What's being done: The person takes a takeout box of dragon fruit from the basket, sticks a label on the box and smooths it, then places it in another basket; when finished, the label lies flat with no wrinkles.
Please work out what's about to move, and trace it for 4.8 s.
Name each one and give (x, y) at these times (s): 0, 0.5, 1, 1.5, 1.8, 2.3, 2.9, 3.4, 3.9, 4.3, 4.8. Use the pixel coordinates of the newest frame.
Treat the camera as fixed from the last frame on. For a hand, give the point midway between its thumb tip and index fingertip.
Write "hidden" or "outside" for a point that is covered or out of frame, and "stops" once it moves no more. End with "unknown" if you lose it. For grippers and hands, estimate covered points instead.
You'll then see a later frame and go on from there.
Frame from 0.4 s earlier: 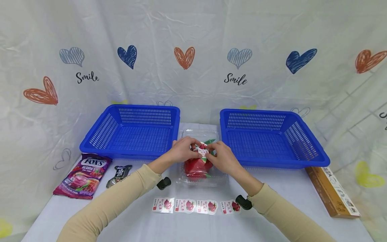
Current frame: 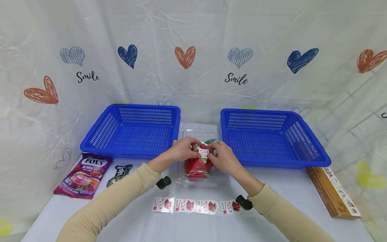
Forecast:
clear plastic box of dragon fruit: (198, 159) (198, 159) (198, 159) (198, 159) (199, 158) (196, 158) (197, 161) (201, 164) (202, 166) (208, 164) (210, 169)
white and red dragon fruit label: (203, 151) (204, 151) (204, 150) (204, 150) (203, 150) (198, 150) (198, 153) (203, 154) (203, 156) (207, 155) (207, 158)
left hand: (207, 151) (207, 151) (204, 145) (187, 131) (185, 132) (186, 134) (183, 132) (181, 130) (178, 127) stops
right hand: (212, 153) (213, 155) (224, 166) (224, 165) (221, 163) (218, 159) (221, 159) (228, 161) (229, 163) (233, 160) (236, 158)

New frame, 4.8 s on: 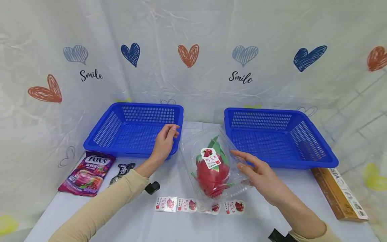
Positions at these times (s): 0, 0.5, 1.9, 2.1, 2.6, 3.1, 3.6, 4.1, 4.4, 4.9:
clear plastic box of dragon fruit: (213, 169) (220, 175) (230, 132) (230, 132) (237, 126) (253, 123) (273, 118) (272, 129) (273, 134) (271, 137)
white and red dragon fruit label: (210, 158) (216, 163) (230, 122) (231, 122) (238, 116) (255, 111) (279, 105) (277, 119) (276, 124) (273, 129)
left hand: (182, 127) (182, 127) (215, 129) (217, 128) (224, 122) (239, 118) (241, 142) stops
right hand: (240, 158) (248, 161) (260, 131) (260, 130) (263, 125) (281, 120) (303, 116) (301, 127) (299, 132) (296, 133)

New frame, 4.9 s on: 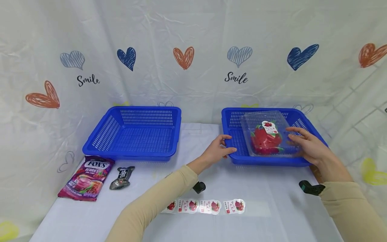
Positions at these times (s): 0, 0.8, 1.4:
right hand: (292, 131) (286, 139) (286, 139)

